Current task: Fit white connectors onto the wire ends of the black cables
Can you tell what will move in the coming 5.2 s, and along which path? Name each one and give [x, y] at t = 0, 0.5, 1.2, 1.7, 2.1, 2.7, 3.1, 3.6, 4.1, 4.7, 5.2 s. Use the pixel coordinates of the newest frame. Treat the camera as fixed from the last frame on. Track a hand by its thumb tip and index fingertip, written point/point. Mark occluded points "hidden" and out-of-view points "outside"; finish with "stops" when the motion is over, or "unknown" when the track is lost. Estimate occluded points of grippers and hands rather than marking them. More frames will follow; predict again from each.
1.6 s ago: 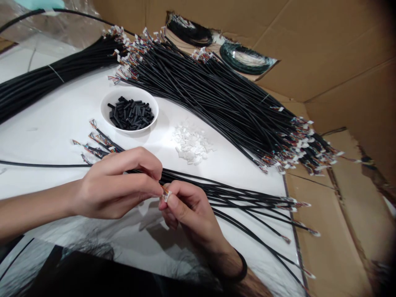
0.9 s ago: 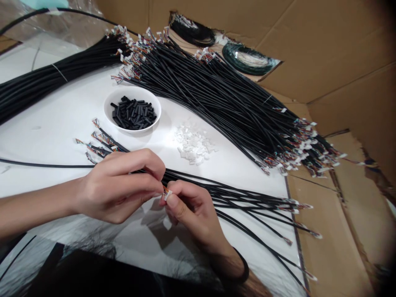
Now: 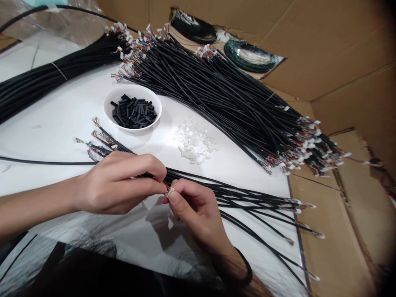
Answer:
black cable with coloured wire ends: [62, 163] [62, 165] [60, 169] [63, 164] [63, 164] [59, 165] [58, 175] [46, 184] [48, 182] [52, 177] [57, 168]
left hand: [155, 182]/[163, 190] [164, 190]/[167, 191] [161, 188]/[165, 194] [160, 188]/[161, 195] [159, 192]/[165, 197] [159, 185]/[164, 191] [160, 190]/[160, 196] [161, 193]/[156, 198] [160, 194]/[156, 201] [159, 194]/[156, 200] [157, 190]/[160, 200]

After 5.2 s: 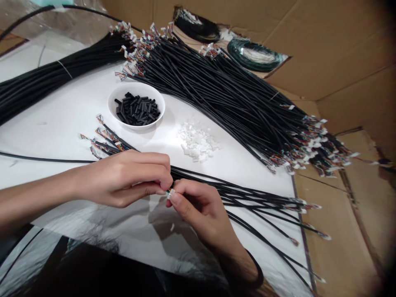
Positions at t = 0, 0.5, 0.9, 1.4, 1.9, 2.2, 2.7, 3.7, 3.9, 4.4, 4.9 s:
black cable with coloured wire ends: [63, 161] [63, 164] [57, 167] [55, 166] [51, 166] [53, 169] [55, 168] [25, 185] [11, 187] [21, 185] [55, 176]
small white connector: [171, 194] [171, 194] [172, 196] [173, 194] [173, 193] [172, 195] [171, 196] [168, 190] [168, 190] [172, 188] [174, 186]
left hand: [160, 186]/[163, 196] [162, 186]/[163, 194] [162, 190]/[161, 198] [162, 191]/[161, 198] [167, 191]/[166, 196] [167, 193]/[164, 198] [167, 194]/[164, 197] [174, 182]/[163, 189] [173, 179]/[163, 186] [173, 181]/[163, 186] [170, 188]/[165, 188]
right hand: [167, 192]/[169, 211] [168, 195]/[169, 212] [165, 202]/[168, 204] [162, 206]/[171, 204] [158, 204]/[170, 198] [163, 204]/[169, 201] [168, 195]/[170, 201] [165, 191]/[166, 201] [167, 190]/[165, 203] [169, 186]/[170, 196] [173, 184]/[173, 194]

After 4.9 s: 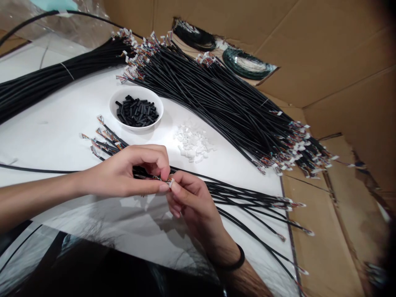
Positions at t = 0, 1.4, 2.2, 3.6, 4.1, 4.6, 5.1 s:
black cable with coloured wire ends: [62, 172] [59, 164] [62, 173] [65, 169] [63, 162] [63, 168] [59, 160]
left hand: [167, 185]/[163, 185] [164, 168]/[164, 171] [159, 173]/[169, 177] [164, 178]/[168, 179] [164, 177]/[171, 172] [162, 172]/[166, 180] [160, 174]/[167, 175]
right hand: [170, 181]/[170, 190] [165, 177]/[165, 188] [169, 179]/[169, 189] [176, 179]/[174, 188] [171, 184]/[169, 180] [171, 183]/[170, 184] [167, 184]/[165, 188]

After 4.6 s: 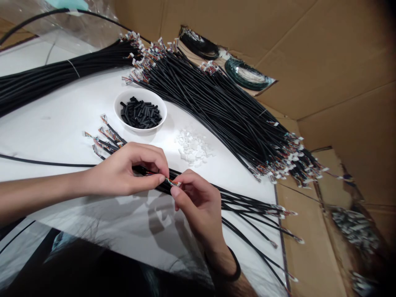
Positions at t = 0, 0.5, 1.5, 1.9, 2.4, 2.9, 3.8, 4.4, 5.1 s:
black cable with coloured wire ends: [67, 165] [64, 158] [60, 161] [59, 167] [11, 175] [58, 159] [59, 171] [58, 173] [40, 173]
small white connector: [177, 186] [173, 186] [168, 185] [173, 185] [174, 188] [171, 185] [172, 184] hidden hidden
left hand: [163, 175]/[167, 182] [162, 176]/[169, 178] [162, 183]/[163, 181] [165, 177]/[169, 183] [166, 180]/[163, 184] [160, 182]/[159, 186] [164, 185]/[170, 188] [168, 186]/[176, 191] [169, 185]/[167, 191]
right hand: [171, 186]/[171, 187] [169, 187]/[166, 190] [161, 190]/[160, 194] [169, 186]/[167, 189] [170, 188]/[167, 191] [170, 183]/[166, 191] [171, 185]/[170, 191] [165, 189]/[166, 195] [163, 186]/[167, 198]

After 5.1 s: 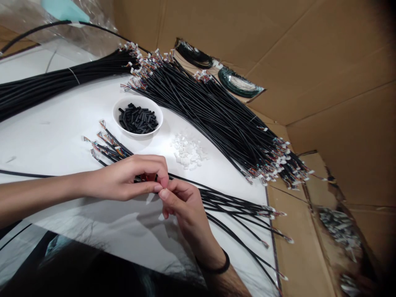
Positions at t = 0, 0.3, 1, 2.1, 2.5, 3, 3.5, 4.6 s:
black cable with coloured wire ends: [43, 176] [26, 175] [29, 178] [26, 181] [31, 174] [45, 177] [69, 177] [68, 172]
left hand: [164, 187]/[162, 193] [164, 197]/[155, 199] [166, 185]/[161, 190] [163, 165]/[153, 173] [166, 175]/[157, 184] [165, 187]/[166, 189] [164, 184]/[164, 189] [165, 178]/[164, 182]
right hand: [158, 188]/[163, 200] [154, 195]/[159, 205] [158, 184]/[155, 202] [152, 185]/[155, 203] [164, 175]/[160, 193] [174, 175]/[168, 193] [174, 176]/[168, 196] [169, 176]/[162, 196]

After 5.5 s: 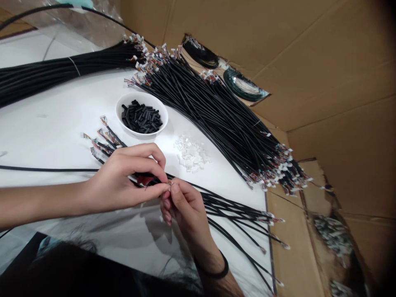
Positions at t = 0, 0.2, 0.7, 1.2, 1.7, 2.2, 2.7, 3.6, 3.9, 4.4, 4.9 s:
black cable with coloured wire ends: [64, 170] [64, 168] [60, 156] [11, 171] [1, 172] outside [42, 167] [55, 162] stops
small white connector: [171, 187] [172, 186] [166, 193] [161, 201] [159, 202] [157, 201] [170, 188] [164, 193] [163, 192] stops
left hand: [167, 181]/[166, 187] [167, 183]/[167, 187] [162, 190]/[162, 201] [154, 208]/[151, 212] [152, 204]/[147, 210] [152, 202]/[144, 208] [163, 189]/[162, 192] [156, 190]/[151, 201] [153, 187]/[150, 198] [154, 186]/[149, 197] [151, 188]/[149, 196]
right hand: [173, 181]/[165, 200] [176, 180]/[169, 200] [168, 185]/[169, 205] [161, 193]/[163, 214] [158, 196]/[160, 216] [156, 196]/[156, 216] [170, 182]/[167, 203] [165, 187]/[163, 207] [162, 188]/[162, 209] [161, 188]/[158, 206] [160, 189]/[157, 206]

